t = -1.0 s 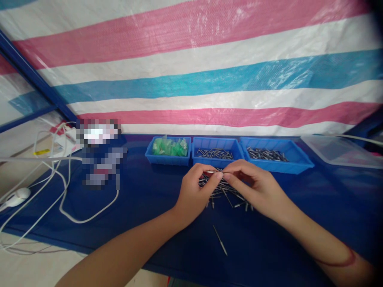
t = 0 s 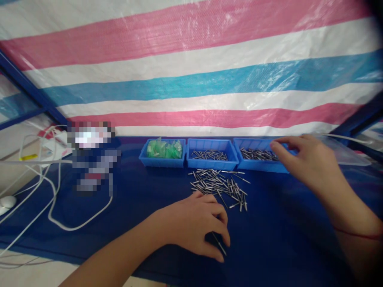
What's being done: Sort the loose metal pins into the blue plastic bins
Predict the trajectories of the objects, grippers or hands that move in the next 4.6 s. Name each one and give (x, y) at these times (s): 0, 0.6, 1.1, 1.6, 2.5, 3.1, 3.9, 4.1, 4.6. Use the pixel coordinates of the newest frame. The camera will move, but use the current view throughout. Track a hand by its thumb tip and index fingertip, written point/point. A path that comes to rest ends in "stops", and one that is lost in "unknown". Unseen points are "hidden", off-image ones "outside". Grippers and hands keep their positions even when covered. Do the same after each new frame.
metal pin: (220, 244) (221, 183) (212, 180) (212, 177) hidden hidden hidden hidden hidden
metal pin: hidden hidden hidden hidden hidden hidden (208, 185) (211, 182) (216, 181)
left hand: (226, 264)/(228, 248) (223, 188)/(222, 189) (212, 177)/(210, 176) (210, 175)/(211, 173) (220, 204)/(212, 201) (210, 204)/(204, 200) (205, 184)/(206, 185) (208, 181)/(212, 182) (218, 188)/(222, 186)
right hand: (274, 146)/(273, 144) (226, 186)/(221, 183) (215, 185)/(213, 183) (214, 183)/(212, 183) (270, 144)/(270, 146) (232, 168)/(231, 164) (218, 184)/(214, 178) (216, 183)/(214, 184) (219, 180)/(223, 182)

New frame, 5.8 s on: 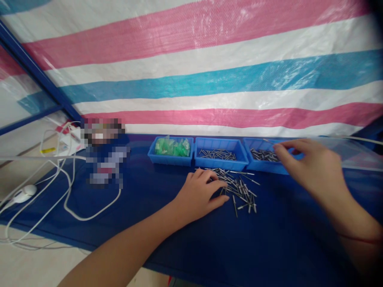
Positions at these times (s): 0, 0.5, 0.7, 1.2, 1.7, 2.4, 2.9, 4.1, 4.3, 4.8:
metal pin: hidden hidden hidden (225, 179) (222, 179) (219, 178) (286, 134) hidden hidden hidden
left hand: (228, 198)/(227, 187) (220, 192)/(223, 191) (218, 189)/(221, 187) (221, 182)/(225, 179) (223, 183)/(224, 181) (224, 183)/(219, 179) (221, 191)/(221, 184) (219, 178)/(222, 174) (224, 185)/(226, 181) (220, 180)/(219, 176)
right hand: (276, 149)/(277, 151) (273, 150)/(275, 150) (259, 157)/(259, 157) (229, 183)/(226, 184) (225, 182)/(223, 182) (229, 181)/(224, 181) (295, 140)/(293, 143) (229, 177)/(226, 177) (228, 178)/(226, 178) (228, 179)/(223, 178)

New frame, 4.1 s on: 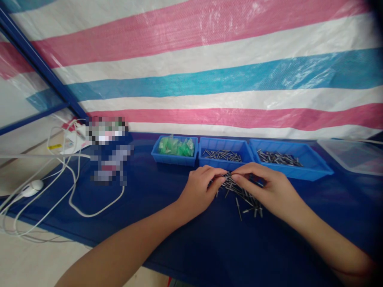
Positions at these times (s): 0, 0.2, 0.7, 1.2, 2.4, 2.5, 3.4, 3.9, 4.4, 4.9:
metal pin: (228, 175) (228, 180) (225, 177) (284, 143) hidden hidden hidden hidden hidden hidden
metal pin: hidden hidden hidden hidden hidden hidden hidden (227, 180) (229, 174) (236, 171)
left hand: (224, 180)/(228, 176) (229, 187)/(231, 183) (226, 182)/(224, 177) (232, 195)/(229, 189) (226, 194)/(223, 185) (226, 194)/(224, 185) (225, 191)/(222, 188) (226, 179)/(225, 180) (224, 177)/(225, 176) (228, 183)/(227, 178)
right hand: (235, 179)/(232, 179) (234, 180)/(232, 180) (234, 181)/(229, 179) (294, 150)/(289, 156) (232, 192)/(226, 188) (233, 190)/(228, 190) (234, 186)/(230, 188) (229, 186)/(224, 182) (233, 181)/(229, 178) (247, 173)/(245, 176)

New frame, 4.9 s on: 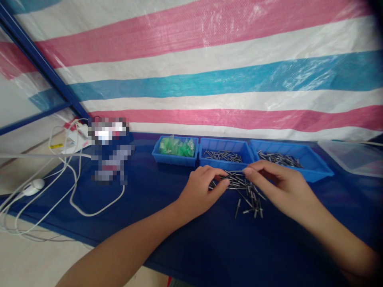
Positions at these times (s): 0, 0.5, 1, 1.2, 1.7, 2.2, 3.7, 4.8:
left hand: (229, 183)/(228, 179) (237, 208)/(232, 184) (235, 204)/(230, 181) (232, 202)/(230, 182) (230, 201)/(230, 183) (230, 203)/(231, 184) (227, 181)/(227, 182) (229, 192)/(230, 188)
right hand: (247, 174)/(246, 176) (289, 151)/(289, 155) (240, 198)/(234, 187) (237, 200)/(228, 192) (243, 201)/(236, 206) (247, 199)/(234, 204) (228, 185)/(222, 186) (288, 150)/(290, 153)

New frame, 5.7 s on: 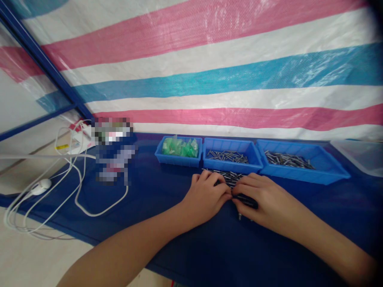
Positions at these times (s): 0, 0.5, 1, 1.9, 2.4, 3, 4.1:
metal pin: hidden hidden (237, 195) (237, 179) (232, 181) (241, 178) hidden
left hand: (232, 197)/(229, 196) (229, 197)/(229, 195) (230, 198)/(231, 196) (233, 182)/(232, 182) (230, 180)/(230, 182) (232, 183)/(232, 187) (250, 224)/(247, 215)
right hand: (236, 200)/(235, 201) (239, 196)/(232, 199) (243, 198)/(238, 202) (240, 184)/(239, 182) (232, 188)/(229, 190) (245, 180)/(250, 189) (276, 159)/(274, 156)

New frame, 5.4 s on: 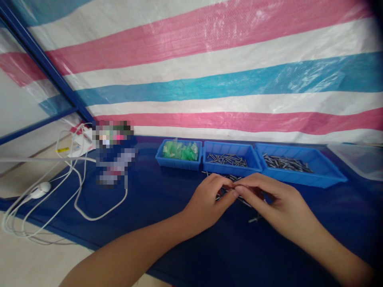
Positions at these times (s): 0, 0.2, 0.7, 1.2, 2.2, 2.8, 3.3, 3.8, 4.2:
left hand: (239, 192)/(235, 193) (236, 189)/(231, 186) (233, 201)/(231, 192) (228, 194)/(228, 193) (237, 189)/(234, 181) (232, 185)/(233, 183) (244, 211)/(241, 191) (238, 209)/(233, 202) (231, 199)/(227, 197)
right hand: (240, 192)/(235, 191) (244, 190)/(240, 190) (293, 158)/(296, 162) (245, 192)/(242, 194) (233, 194)/(233, 202) (238, 188)/(235, 188) (289, 159)/(288, 162) (273, 166)/(271, 163) (242, 187)/(238, 181)

